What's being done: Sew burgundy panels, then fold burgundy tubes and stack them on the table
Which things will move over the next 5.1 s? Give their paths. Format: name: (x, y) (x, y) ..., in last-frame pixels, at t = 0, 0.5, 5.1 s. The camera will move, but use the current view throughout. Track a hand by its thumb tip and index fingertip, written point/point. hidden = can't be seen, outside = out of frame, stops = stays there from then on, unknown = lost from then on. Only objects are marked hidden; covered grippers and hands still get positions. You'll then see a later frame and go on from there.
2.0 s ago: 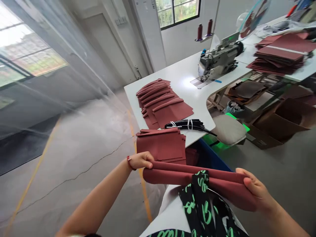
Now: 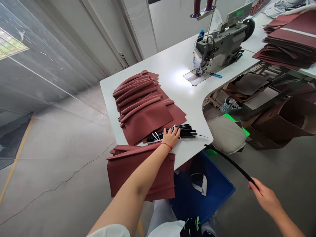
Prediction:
burgundy panel with tube edge: (138, 172) (138, 172) outside
left hand: (177, 136)/(182, 130) (154, 155)/(153, 147) outside

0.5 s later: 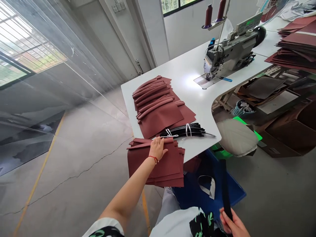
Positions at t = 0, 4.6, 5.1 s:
burgundy panel with tube edge: (153, 160) (151, 233) (195, 232)
left hand: (166, 146)/(166, 140) outside (155, 227)/(152, 225)

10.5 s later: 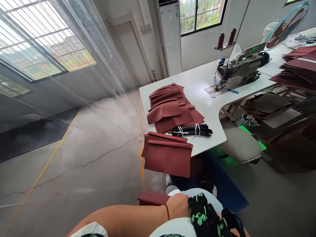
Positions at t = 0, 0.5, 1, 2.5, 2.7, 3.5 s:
burgundy panel with tube edge: (156, 199) (164, 191) (203, 192) (188, 204) (186, 187) (165, 106)
left hand: (191, 212)/(187, 215) (194, 206)/(195, 212) (166, 176)/(161, 178) (170, 202)/(172, 197) (164, 187)/(170, 179) (174, 146)/(175, 140)

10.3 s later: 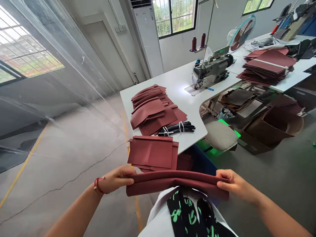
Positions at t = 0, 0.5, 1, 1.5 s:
burgundy panel with tube edge: (177, 182) (185, 207) (181, 195) (150, 136)
left hand: (137, 180)/(134, 186) (153, 218)/(162, 202) (156, 208)/(154, 194) (137, 128)/(138, 128)
right hand: (216, 184)/(224, 187) (204, 210)/(203, 211) (202, 203)/(209, 207) (190, 132)/(190, 130)

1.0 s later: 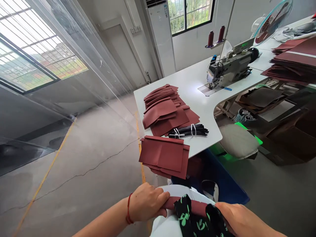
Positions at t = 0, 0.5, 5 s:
burgundy panel with tube edge: (193, 207) (161, 134) (160, 118)
burgundy panel with tube edge: (161, 153) (161, 153) (195, 226)
left hand: (166, 216)/(164, 201) (149, 129)/(150, 129) unknown
right hand: (216, 221)/(224, 226) (203, 136)/(203, 134) (213, 230)/outside

